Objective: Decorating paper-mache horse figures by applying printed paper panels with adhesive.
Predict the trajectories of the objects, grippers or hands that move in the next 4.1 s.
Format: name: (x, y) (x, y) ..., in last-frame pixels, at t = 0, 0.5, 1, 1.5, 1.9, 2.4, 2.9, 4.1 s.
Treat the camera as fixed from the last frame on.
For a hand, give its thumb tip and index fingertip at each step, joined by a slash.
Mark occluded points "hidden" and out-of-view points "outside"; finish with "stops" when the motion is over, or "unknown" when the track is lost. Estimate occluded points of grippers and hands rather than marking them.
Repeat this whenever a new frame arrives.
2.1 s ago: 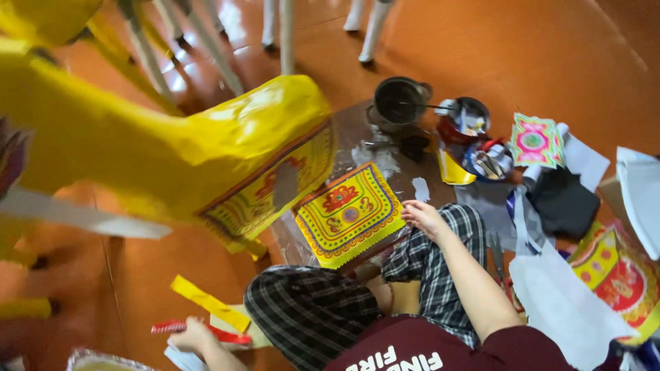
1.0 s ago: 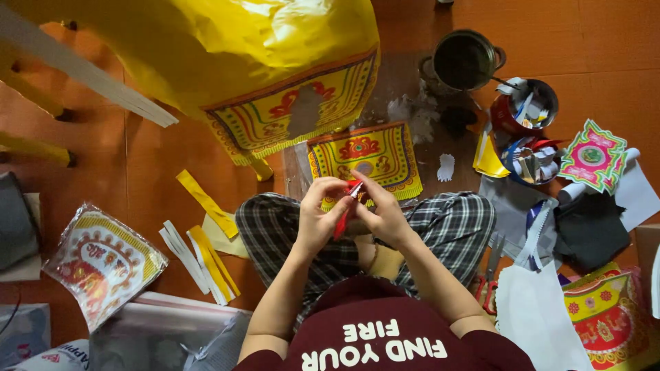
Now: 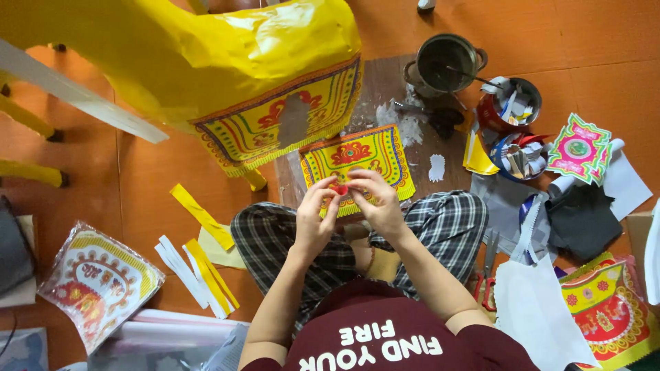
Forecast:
red cut-paper strip with white back: (339, 193) (355, 220) (335, 208) (349, 198) (353, 205) (350, 210) (348, 202) (390, 169)
bunch of red paper strips: (339, 193) (357, 223) (338, 225) (349, 205) (353, 210) (350, 217) (340, 213) (238, 279)
left hand: (339, 196)/(339, 196) (348, 197)/(353, 183) (336, 191)/(340, 189) (345, 203)/(340, 180) (342, 200)/(341, 183) (335, 193)/(334, 178) (324, 191)/(332, 179) (228, 255)/(210, 250)
right hand: (352, 190)/(344, 183) (356, 188)/(359, 178) (346, 191)/(345, 185) (346, 189)/(349, 196) (346, 189)/(342, 191) (345, 190)/(341, 189) (337, 196)/(341, 187) (387, 168)/(395, 160)

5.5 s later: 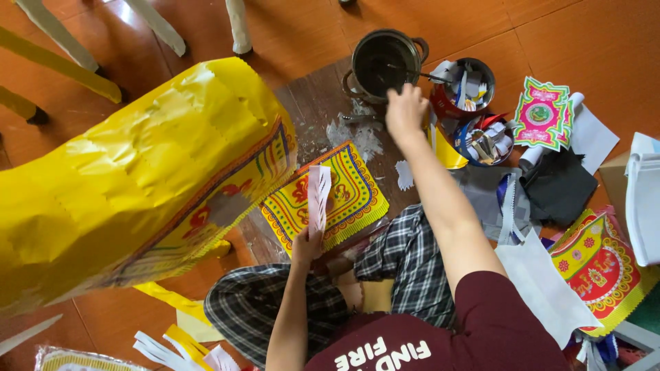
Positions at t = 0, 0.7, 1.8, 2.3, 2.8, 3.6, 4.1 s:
thin glue brush: hidden (381, 136) (341, 196) (322, 190) (323, 245) (336, 249) (330, 273)
left hand: (322, 232)/(316, 234) (316, 229)/(312, 223) (323, 229)/(317, 218) (324, 229)/(317, 219) (328, 229)/(319, 225) (325, 225)/(317, 221) (307, 222)/(315, 221)
right hand: (388, 100)/(390, 94) (384, 128)/(374, 129) (370, 213)/(358, 195) (353, 205)/(340, 189) (361, 256)/(343, 242) (375, 258)/(363, 247) (368, 280)/(354, 268)

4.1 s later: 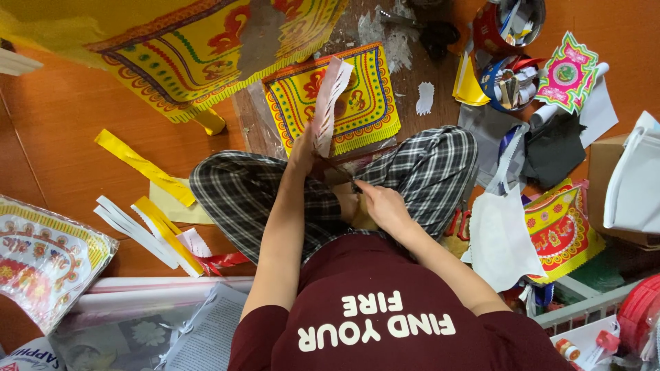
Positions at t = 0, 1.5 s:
thin glue brush: (341, 171) (459, 11)
left hand: (317, 123)/(323, 127) (318, 139)/(317, 139)
right hand: (369, 193)/(356, 180) (461, 54)/(458, 42)

